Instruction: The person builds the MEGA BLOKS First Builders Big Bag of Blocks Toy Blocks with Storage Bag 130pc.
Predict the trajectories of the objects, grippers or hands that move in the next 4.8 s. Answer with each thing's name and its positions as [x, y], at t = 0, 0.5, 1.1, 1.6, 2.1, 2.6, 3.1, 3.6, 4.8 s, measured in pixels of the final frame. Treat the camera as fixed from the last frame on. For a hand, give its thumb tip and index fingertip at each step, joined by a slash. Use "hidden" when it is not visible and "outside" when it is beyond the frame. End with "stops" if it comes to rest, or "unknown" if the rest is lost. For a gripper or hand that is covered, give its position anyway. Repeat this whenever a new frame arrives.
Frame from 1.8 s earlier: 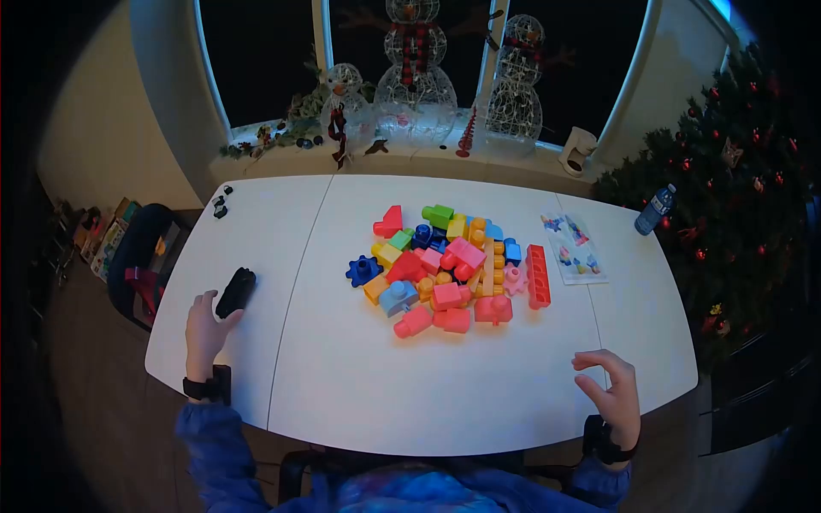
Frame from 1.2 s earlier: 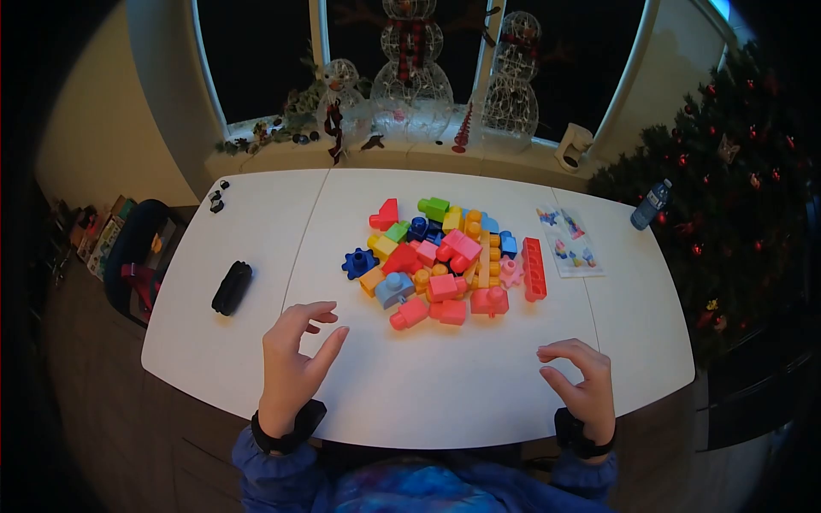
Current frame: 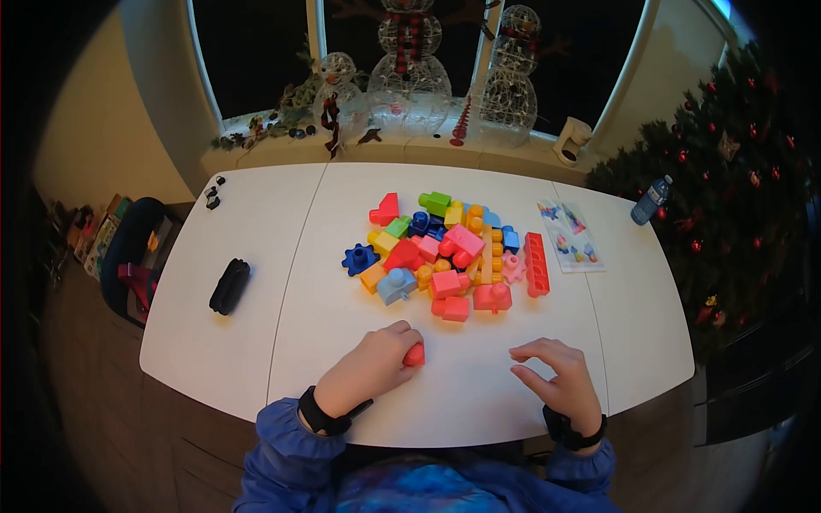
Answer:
pink one-stud block: [452, 308] [448, 309] [455, 345] [443, 355] stops
pink one-stud block: [427, 248] [427, 248] [427, 248] [427, 248] [427, 248] [438, 243] [445, 270] [474, 318] [461, 354]
left hand: [412, 369]/[420, 345] [411, 365]/[412, 344] [412, 365]/[413, 345] [415, 366]/[417, 347] [405, 327]/[398, 302] [428, 248]/[432, 237] [434, 293]/[435, 253] [448, 352]/[442, 304] [425, 367]/[425, 326]
right hand: [514, 370]/[517, 356] [461, 328]/[462, 312] [461, 356]/[463, 333] [449, 363]/[453, 349] [463, 366]/[461, 328] [472, 367]/[473, 345] [483, 339]/[489, 298] [487, 339]/[491, 304] [461, 319]/[458, 281]

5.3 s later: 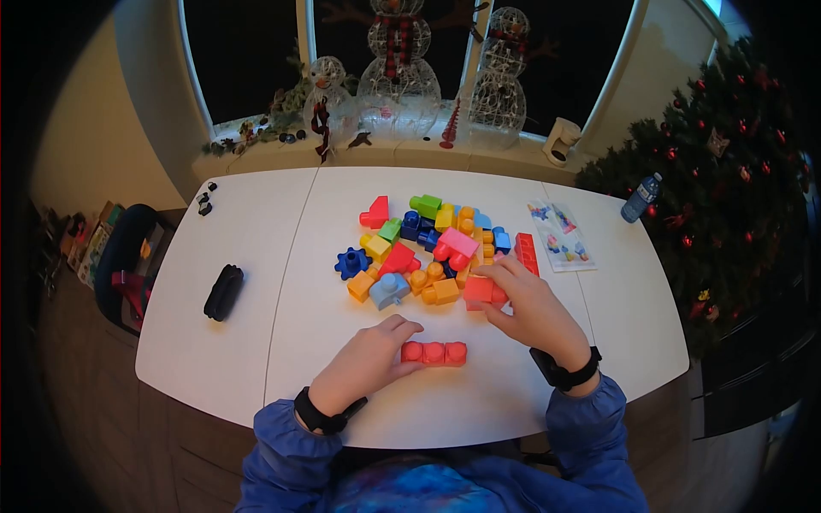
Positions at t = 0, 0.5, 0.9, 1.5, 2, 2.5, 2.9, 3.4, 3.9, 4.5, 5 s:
pink one-stud block: [482, 291] [477, 352] [478, 342] stops
red sloped block: [399, 260] [399, 260] [399, 260] [399, 260] [409, 256] [414, 251] [431, 312] [403, 371] [404, 365] stops
left hand: [420, 367]/[418, 333] [416, 366]/[419, 342] [422, 355]/[424, 335] [398, 320]/[386, 296] [398, 263]/[392, 247] [392, 251]/[405, 231] [410, 314]/[421, 293] [394, 388]/[390, 363] [396, 379]/[390, 357] [382, 324]/[373, 306] [405, 347]/[396, 326]
right hand: [484, 310]/[478, 275] [471, 367]/[467, 342] [465, 355]/[467, 333] [484, 345]/[487, 314] [482, 346]/[484, 324] [476, 326]/[481, 289] [454, 331]/[457, 305] [450, 353]/[454, 335] [474, 354]/[477, 346] [483, 349]/[489, 340] [459, 271]/[470, 237]

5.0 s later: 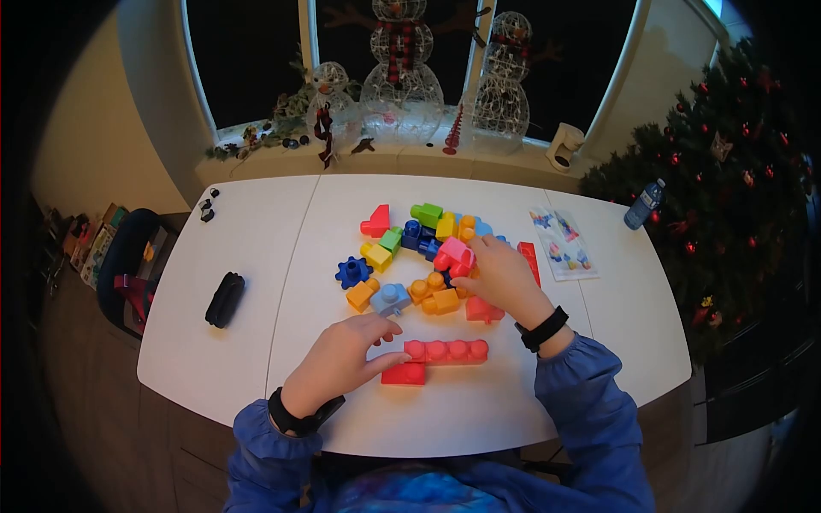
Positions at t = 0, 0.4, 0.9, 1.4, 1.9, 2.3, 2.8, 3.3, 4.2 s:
pinkish-red two-stud block: [454, 256] [466, 255] [449, 387] [444, 382] [445, 373] stops
red sloped block: [376, 221] [376, 221] [376, 221] [376, 221] [376, 221] [376, 221] [378, 221] [378, 200] [504, 365]
left hand: [403, 358]/[394, 336] [403, 382]/[394, 353] [402, 390]/[401, 363] [397, 386]/[401, 365] [414, 384]/[408, 338] [419, 390]/[424, 341] [372, 226]/[364, 210] [363, 220]/[364, 207] [414, 386]/[411, 327]
right hand: [459, 281]/[471, 247] [464, 278]/[482, 248] [460, 400]/[461, 372] [460, 390]/[461, 366] [464, 383]/[475, 342] [462, 384]/[462, 340] [476, 363]/[481, 327] [488, 355]/[490, 322] [509, 380]/[513, 355]

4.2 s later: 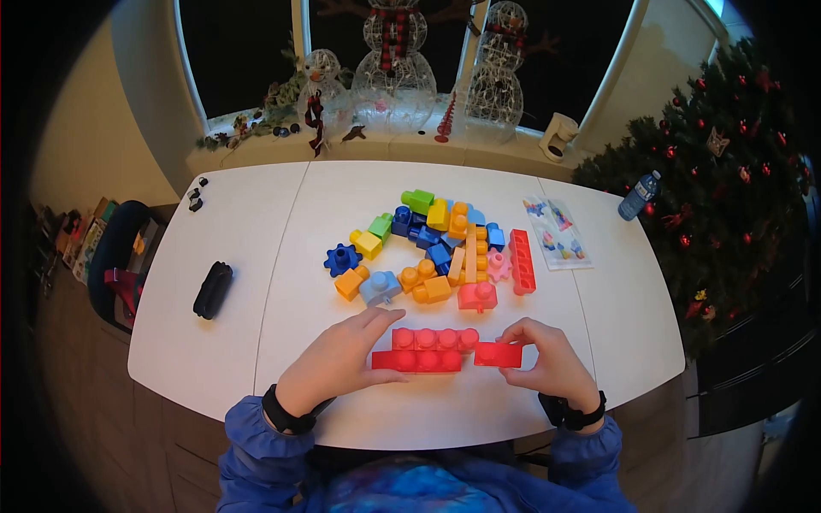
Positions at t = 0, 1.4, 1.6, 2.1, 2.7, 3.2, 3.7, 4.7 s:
red sloped block: [498, 355] [478, 360] stops
left hand: [405, 377]/[401, 316] [412, 379]/[412, 324] [416, 376]/[420, 328] [418, 376]/[421, 333] [345, 356]/[332, 329] [349, 358]/[339, 333] unknown
right hand: [503, 370]/[506, 345] [464, 375]/[456, 327] [458, 375]/[451, 328] [458, 375]/[452, 330] [517, 358]/[527, 320] [515, 359]/[523, 327] [514, 358]/[521, 331] [511, 356]/[517, 330]

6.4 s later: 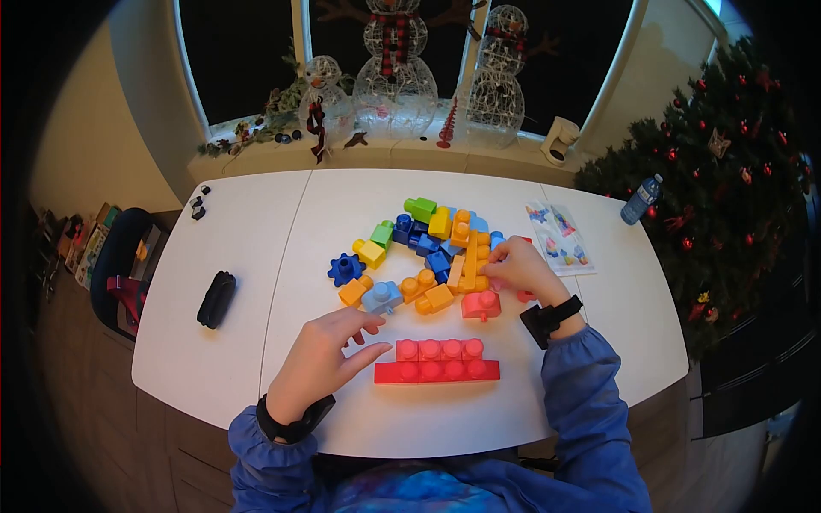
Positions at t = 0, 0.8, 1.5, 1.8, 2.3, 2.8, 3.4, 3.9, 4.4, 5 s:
long orange four-stud block: [476, 262] [443, 343] stops
long pink four-stud block: [525, 280] [525, 280] [525, 280] [525, 270] [524, 277] [452, 357] [445, 371] stops
right hand: [486, 269]/[497, 264] [473, 351]/[460, 336] [466, 355]/[457, 335] [518, 283]/[536, 263] [547, 285]/[543, 271] [496, 333]/[481, 337] [477, 379]/[482, 360] [474, 382]/[481, 364] [470, 379]/[475, 333] [471, 377]/[475, 334]

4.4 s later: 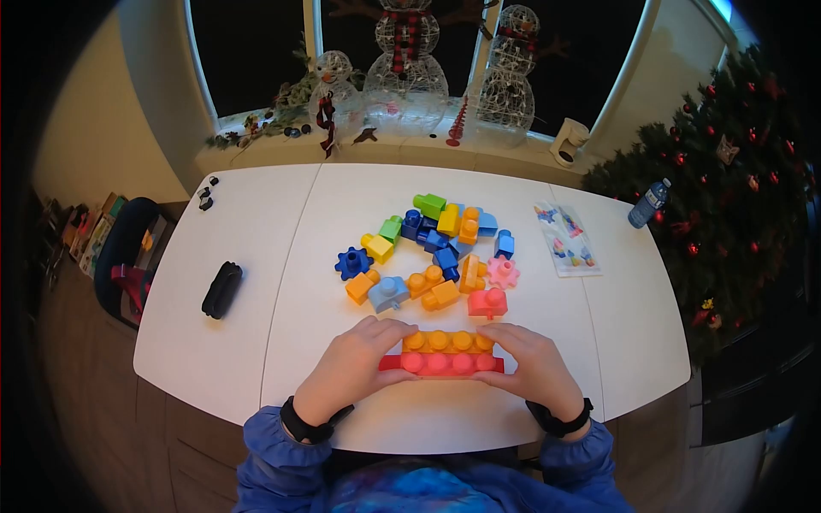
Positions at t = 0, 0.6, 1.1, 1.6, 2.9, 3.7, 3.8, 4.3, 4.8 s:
orange one-stud block: [362, 287] [366, 281] [406, 315] [415, 334] stops
orange two-stud block: [425, 281] [425, 281] [425, 281] [425, 281] [459, 288] [439, 353] stops
orange two-stud block: [473, 274] [473, 274] [473, 274] [473, 274] [473, 274] [473, 274] [473, 274] [472, 272] [479, 315]
left hand: [412, 377]/[414, 331] [366, 294]/[366, 273] [391, 333]/[398, 300] [402, 354]/[405, 324] [420, 375]/[427, 327] stops

